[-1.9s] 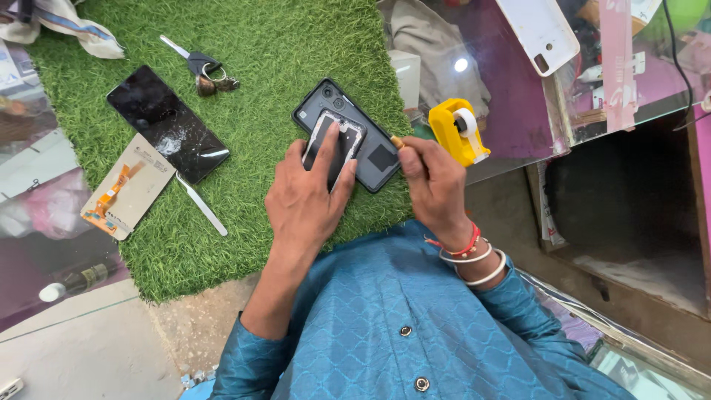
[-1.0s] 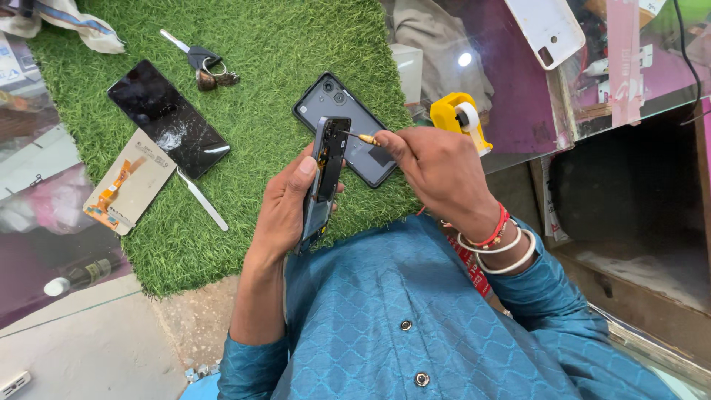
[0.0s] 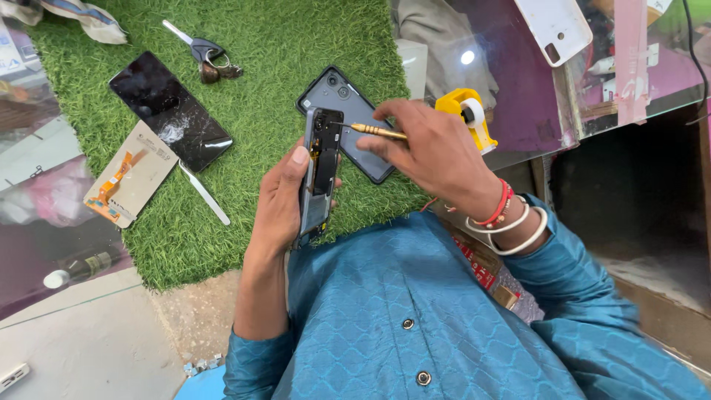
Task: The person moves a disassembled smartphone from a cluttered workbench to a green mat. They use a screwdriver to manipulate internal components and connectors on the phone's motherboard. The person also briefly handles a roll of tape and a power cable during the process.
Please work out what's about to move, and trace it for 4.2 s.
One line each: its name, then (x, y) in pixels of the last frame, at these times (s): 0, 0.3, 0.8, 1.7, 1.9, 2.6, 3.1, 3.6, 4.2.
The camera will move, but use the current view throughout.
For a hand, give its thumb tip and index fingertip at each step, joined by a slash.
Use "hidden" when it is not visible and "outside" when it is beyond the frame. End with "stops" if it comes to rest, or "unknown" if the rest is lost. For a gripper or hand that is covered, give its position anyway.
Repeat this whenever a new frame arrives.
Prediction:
disassembled smartphone with exposed battery: (320, 176) (325, 175) (328, 175) (333, 174) (328, 173) (336, 174) (313, 165) stops
gold precision screwdriver: (378, 131) (374, 132) (379, 132) (391, 124) (374, 115) (380, 117) (368, 134) (359, 150) (354, 148)
left hand: (301, 152)/(321, 133) (316, 150)/(329, 129) (322, 149)/(333, 129) (323, 147)/(340, 127) (321, 147)/(339, 127) (326, 149)/(340, 129) (295, 138)/(311, 120) (298, 140)/(314, 121) (301, 142)/(319, 128)
right hand: (366, 135)/(383, 125) (373, 138)/(388, 124) (376, 139)/(390, 128) (366, 136)/(396, 113) (352, 130)/(386, 106) (357, 129)/(386, 105) (364, 139)/(369, 125) (351, 156)/(352, 141) (340, 156)/(362, 150)

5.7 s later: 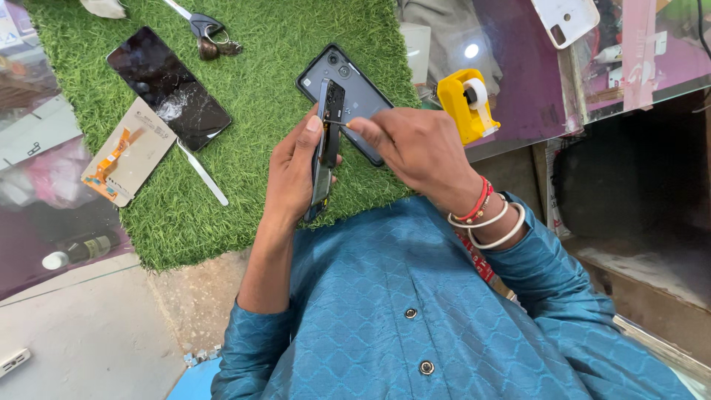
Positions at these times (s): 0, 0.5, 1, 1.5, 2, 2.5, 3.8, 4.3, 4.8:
disassembled smartphone with exposed battery: (325, 150) (326, 150) (327, 151) (335, 157) (318, 149) (273, 118) (329, 160) (322, 157) (323, 155)
gold precision screwdriver: (353, 127) (356, 126) (351, 125) (370, 125) (376, 109) (379, 130) (368, 130) (371, 126) (376, 129)
left hand: (313, 124)/(326, 107) (315, 124)/(325, 106) (316, 122)/(328, 104) (321, 124)/(343, 110) (299, 121)/(318, 104) (214, 140)/(273, 86) (325, 154)/(333, 112) (320, 149)/(322, 109) (324, 148)/(325, 108)
right hand: (352, 140)/(372, 116) (355, 135)/(371, 122) (361, 132)/(368, 118) (341, 131)/(365, 122) (355, 126)/(365, 110) (349, 149)/(373, 129) (368, 136)/(383, 123) (353, 135)/(377, 113) (358, 142)/(384, 109)

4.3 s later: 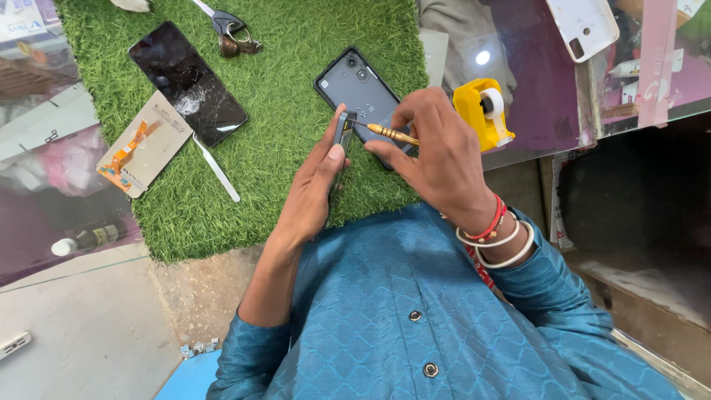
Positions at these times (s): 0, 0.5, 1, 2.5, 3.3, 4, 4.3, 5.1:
left hand: (338, 154)/(341, 114) (342, 152)/(343, 113) (341, 150)/(343, 113) (343, 141)/(345, 109) stops
right hand: (373, 141)/(398, 120) (376, 148)/(403, 117) (378, 138)/(397, 121) (374, 139)/(400, 127) (374, 135)/(396, 118) (389, 133)/(396, 122) (385, 133)/(401, 127) (386, 128)/(397, 118)

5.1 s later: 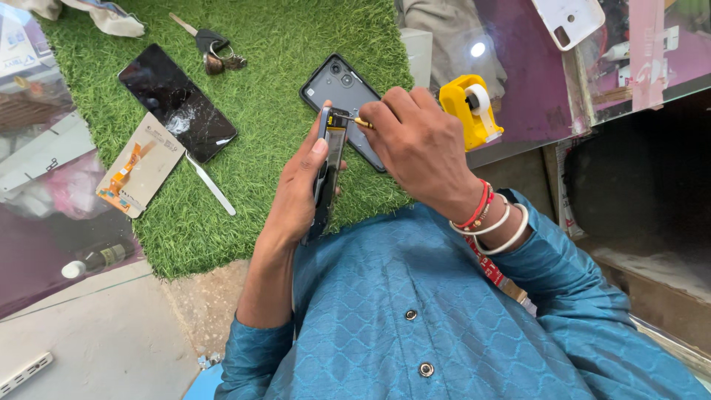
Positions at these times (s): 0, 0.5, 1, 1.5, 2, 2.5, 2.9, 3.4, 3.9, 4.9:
disassembled smartphone with exposed battery: (327, 172) (324, 167) (328, 142) (321, 159) (312, 158) (324, 161) (324, 161) (323, 158) (324, 160) (314, 162)
gold precision screwdriver: (366, 123) (361, 115) (368, 114) (355, 111) (373, 121) (386, 121) (390, 122) (382, 119) (374, 116) (480, 121)
left hand: (318, 140)/(324, 106) (318, 135)/(322, 106) (334, 132)/(334, 94) (326, 131)/(329, 98) (311, 129)/(314, 95) (321, 133)/(328, 99) (324, 131)/(330, 95) (324, 130)/(327, 94) (327, 134)/(333, 97) (304, 127)/(308, 96)
right hand: (360, 127)/(371, 117) (348, 123)/(365, 107) (360, 115)/(376, 117) (357, 113)/(374, 116) (364, 124)/(361, 106) (366, 125)/(376, 116) (369, 116)/(372, 114) (366, 121)/(373, 113) (366, 127)/(373, 110) (452, 112)/(475, 114)

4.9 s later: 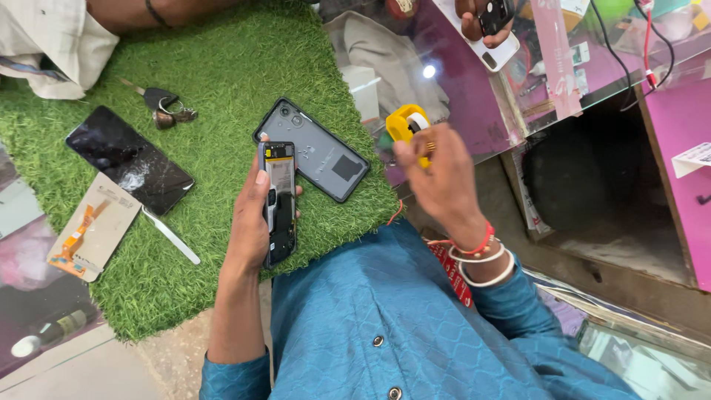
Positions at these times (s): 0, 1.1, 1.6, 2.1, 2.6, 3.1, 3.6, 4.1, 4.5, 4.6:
disassembled smartphone with exposed battery: (279, 203) (398, 154) (398, 152) (397, 160) (376, 165) (369, 165) (342, 191) (306, 213) (268, 219) (269, 221)
gold precision screwdriver: (427, 149) (479, 125) (487, 152) (550, 108) (541, 78) (531, 76) (401, 146) (346, 157) (346, 141) (347, 140)
small strip of translucent tape: hidden hidden (435, 166) (507, 72) (490, 46) (474, 39) hidden hidden hidden hidden
left hand: (264, 172)/(267, 142) (374, 117)/(397, 94) (374, 112)/(404, 94) (376, 120)/(395, 95) (348, 128)/(368, 97) (338, 131)/(358, 98) (324, 163)/(332, 124) (295, 182)/(305, 146) (225, 193)/(242, 156) (224, 196)/(243, 158)
right hand: (400, 144)/(422, 143) (444, 143)/(468, 139) (448, 160)/(472, 162) (524, 99)/(542, 102) (529, 69)/(537, 69) (519, 66)/(524, 68) (355, 158)/(393, 147) (307, 169)/(331, 159) (328, 153)/(343, 144) (331, 149)/(343, 143)

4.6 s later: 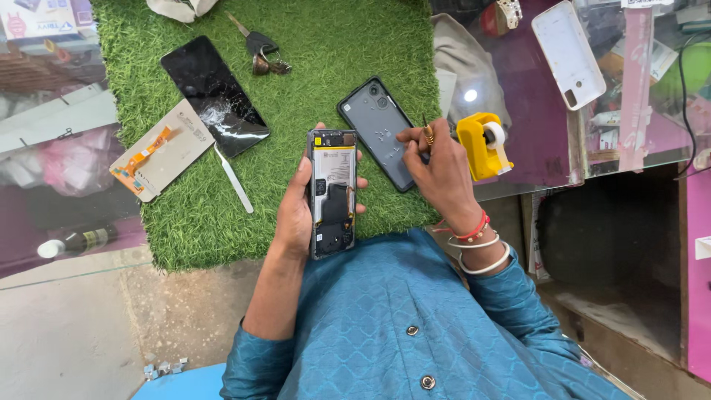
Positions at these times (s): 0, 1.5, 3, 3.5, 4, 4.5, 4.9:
disassembled smartphone with exposed battery: (333, 193) (338, 199) (333, 201) (339, 200) (358, 191) stops
gold precision screwdriver: (429, 136) (379, 162) (376, 170) (391, 159) (409, 149) (400, 145) (408, 148)
left hand: (302, 157)/(322, 124) (327, 174)/(338, 142) (327, 181)/(333, 146) (333, 172)/(339, 138) (354, 161)/(360, 128) stops
right hand: (409, 140)/(423, 137) (381, 169)/(381, 155) (363, 188)/(375, 162) (379, 164)/(402, 150) (400, 154)/(423, 148) (399, 149)/(413, 142) (403, 151)/(408, 140)

